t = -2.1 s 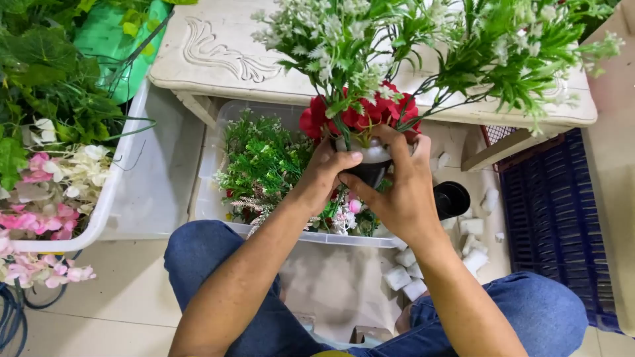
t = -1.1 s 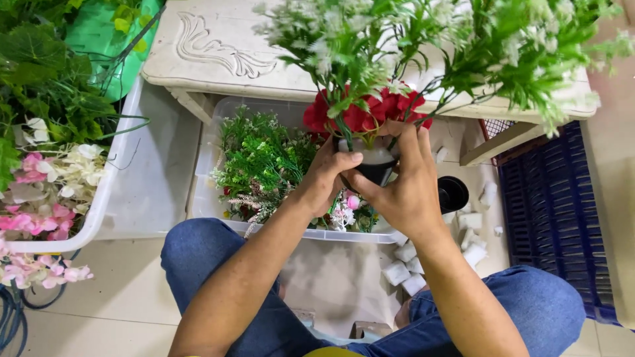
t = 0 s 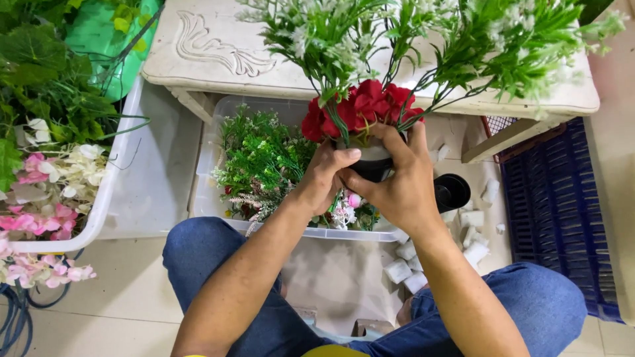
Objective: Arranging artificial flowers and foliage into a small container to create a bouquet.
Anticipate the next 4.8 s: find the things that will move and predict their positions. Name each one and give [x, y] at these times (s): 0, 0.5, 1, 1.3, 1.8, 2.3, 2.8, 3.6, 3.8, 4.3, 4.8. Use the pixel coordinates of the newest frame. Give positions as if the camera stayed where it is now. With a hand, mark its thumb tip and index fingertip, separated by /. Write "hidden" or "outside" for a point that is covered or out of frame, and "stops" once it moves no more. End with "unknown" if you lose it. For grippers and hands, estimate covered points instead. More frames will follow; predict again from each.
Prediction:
black pot with red flowers and green sprigs: [363, 129] [361, 129] [361, 134] [362, 135] [360, 129] [348, 122] [321, 105] [309, 101] [306, 102] stops
left hand: [364, 150]/[369, 129] [379, 168]/[372, 132] [381, 174]/[370, 136] [381, 169]/[371, 134] [381, 165]/[374, 128] [362, 162]/[364, 125] [350, 148]/[332, 99] [347, 145]/[320, 92] [340, 143]/[314, 92] [343, 152]/[318, 97] [338, 150]/[315, 97]
right hand: [346, 175]/[371, 133] [358, 180]/[377, 143] [361, 184]/[374, 151] [359, 180]/[369, 152] [364, 180]/[371, 146] [372, 173]/[393, 135] [355, 177]/[358, 168] [352, 183]/[352, 165] [366, 179]/[355, 172] [344, 200]/[347, 185] [351, 202]/[355, 200]

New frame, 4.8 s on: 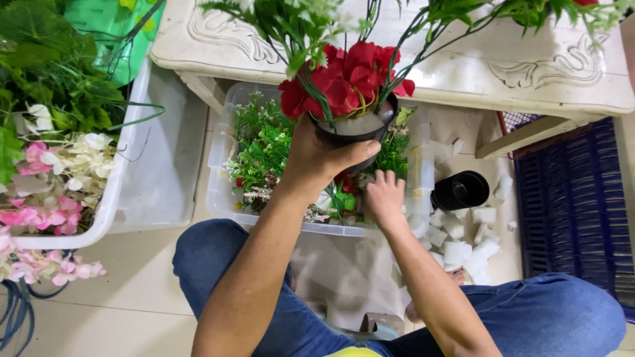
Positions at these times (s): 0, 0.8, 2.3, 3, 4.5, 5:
black pot with red flowers and green sprigs: [350, 100] [348, 101] [350, 99] [359, 104] [371, 116] [378, 124]
white rose with green leaves: [325, 200] [337, 192] [407, 172] [493, 188] outside [614, 184]
left hand: [382, 149]/[359, 90] [379, 149]/[355, 90] [373, 147]/[364, 98] [395, 156]/[375, 97] [394, 159]/[382, 110] [405, 169]/[393, 117]
right hand: [367, 196]/[370, 194] [360, 179]/[360, 177] [451, 154]/[437, 146] [442, 184]/[462, 160] [448, 156]/[461, 139] [435, 169]/[444, 160]

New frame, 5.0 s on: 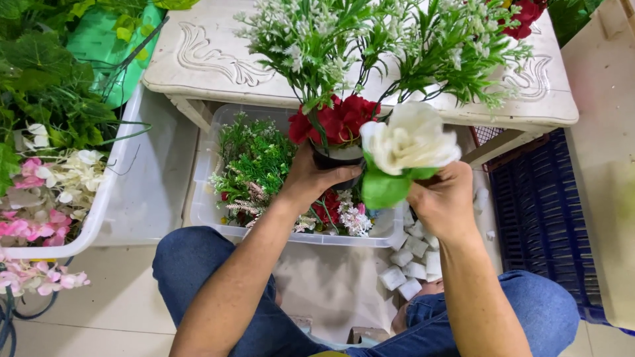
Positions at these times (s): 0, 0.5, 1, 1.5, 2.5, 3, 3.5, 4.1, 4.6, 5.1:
black pot with red flowers and green sprigs: [337, 135] [340, 139] [346, 144] [356, 147] [356, 150] [356, 149] [354, 149] [352, 150] stops
white rose with green leaves: [409, 142] [400, 147] [412, 143] [430, 129] [407, 132] [408, 132] [405, 133] [398, 135] [390, 134] [386, 141]
left hand: [362, 173]/[351, 129] [373, 180]/[361, 137] [376, 181]/[368, 143] [385, 189]/[373, 144] [388, 193]/[374, 150] [387, 192]/[377, 151] [387, 192]/[376, 149] [391, 200]/[375, 157] [388, 189]/[373, 158] [391, 188]/[372, 159]
right hand: [384, 171]/[391, 163] [374, 173]/[374, 156] [388, 169]/[386, 152] [396, 162]/[399, 141] [391, 153]/[389, 135] [391, 159]/[391, 137] [387, 151]/[386, 140] [380, 152]/[378, 140] [378, 154]/[376, 133] [374, 154]/[370, 138]

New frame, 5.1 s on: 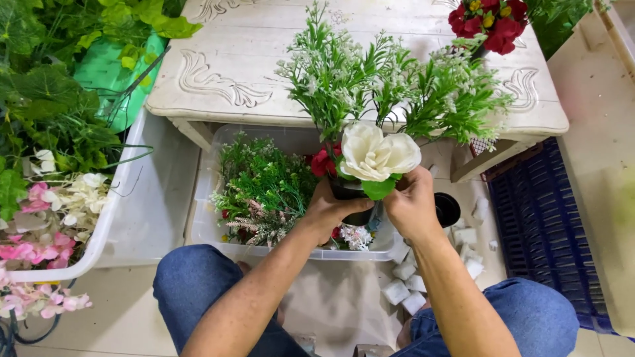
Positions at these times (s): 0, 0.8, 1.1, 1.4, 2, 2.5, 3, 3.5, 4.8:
white rose with green leaves: [378, 156] [373, 158] [372, 152] [374, 153] [375, 158] [380, 160] [381, 159] [368, 163] [354, 165]
left hand: [386, 201]/[368, 173] [382, 198]/[360, 165] [379, 200]/[361, 163] [378, 192]/[364, 160] [380, 206]/[366, 163] [381, 214]/[366, 164] [377, 213]/[364, 169] [380, 207]/[367, 167] [372, 202]/[360, 160]
right hand: [367, 169]/[363, 153] [372, 176]/[361, 178] [364, 175]/[366, 159] [365, 177]/[410, 124] [348, 191]/[409, 119] [364, 177]/[380, 150] [368, 173]/[380, 168] [360, 175]/[373, 178] [346, 187]/[362, 181]

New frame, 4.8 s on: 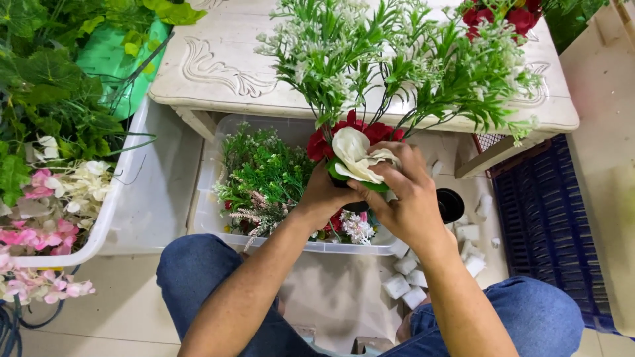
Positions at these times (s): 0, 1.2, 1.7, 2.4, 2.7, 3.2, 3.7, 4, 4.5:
black pot with red flowers and green sprigs: [347, 149] [343, 138] [348, 141] [344, 141] [346, 144] [347, 135] [347, 129] [350, 127] [350, 122]
white rose with green leaves: [360, 157] [348, 148] [352, 156] [357, 157] [364, 160] [366, 148] [366, 136] [368, 134] [370, 132]
left hand: [376, 196]/[365, 153] [359, 192]/[352, 146] [358, 197]/[354, 149] [367, 192]/[363, 159] [372, 197]/[369, 156] [377, 184]/[368, 144] [377, 168]/[368, 132] [374, 168]/[365, 128] [377, 161]/[368, 120]
right hand: [351, 179]/[368, 174] [391, 164]/[394, 151] [396, 157]/[397, 150] [374, 187]/[385, 153] [353, 190]/[369, 160] [363, 172]/[363, 159] [364, 159]/[372, 149] [368, 156]/[375, 147] [361, 154]/[374, 145]

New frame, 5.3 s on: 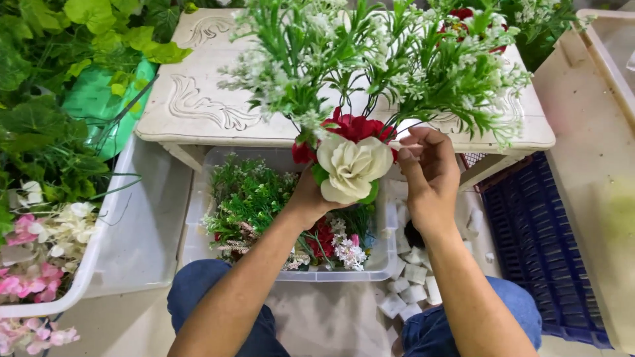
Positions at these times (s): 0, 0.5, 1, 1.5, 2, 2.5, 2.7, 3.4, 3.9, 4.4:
black pot with red flowers and green sprigs: [343, 147] [342, 146] [354, 158] [330, 140] [329, 145] [334, 150] stops
white rose with green leaves: [352, 168] [344, 168] [368, 180] [333, 161] [327, 170] [332, 177] stops
left hand: [361, 201]/[356, 156] [358, 204]/[356, 157] [375, 211]/[372, 164] [349, 199]/[345, 152] [345, 206]/[344, 157] [348, 207]/[347, 157] [345, 206]/[344, 154] [345, 209]/[345, 155] stops
right hand: [403, 152]/[412, 133] [399, 146]/[409, 128] [407, 142]/[419, 143] [402, 153]/[400, 140] [383, 161]/[386, 156] [387, 161]/[389, 150] [391, 166]/[393, 163] [408, 165]/[400, 146] [397, 169]/[386, 163] [389, 175]/[385, 173]

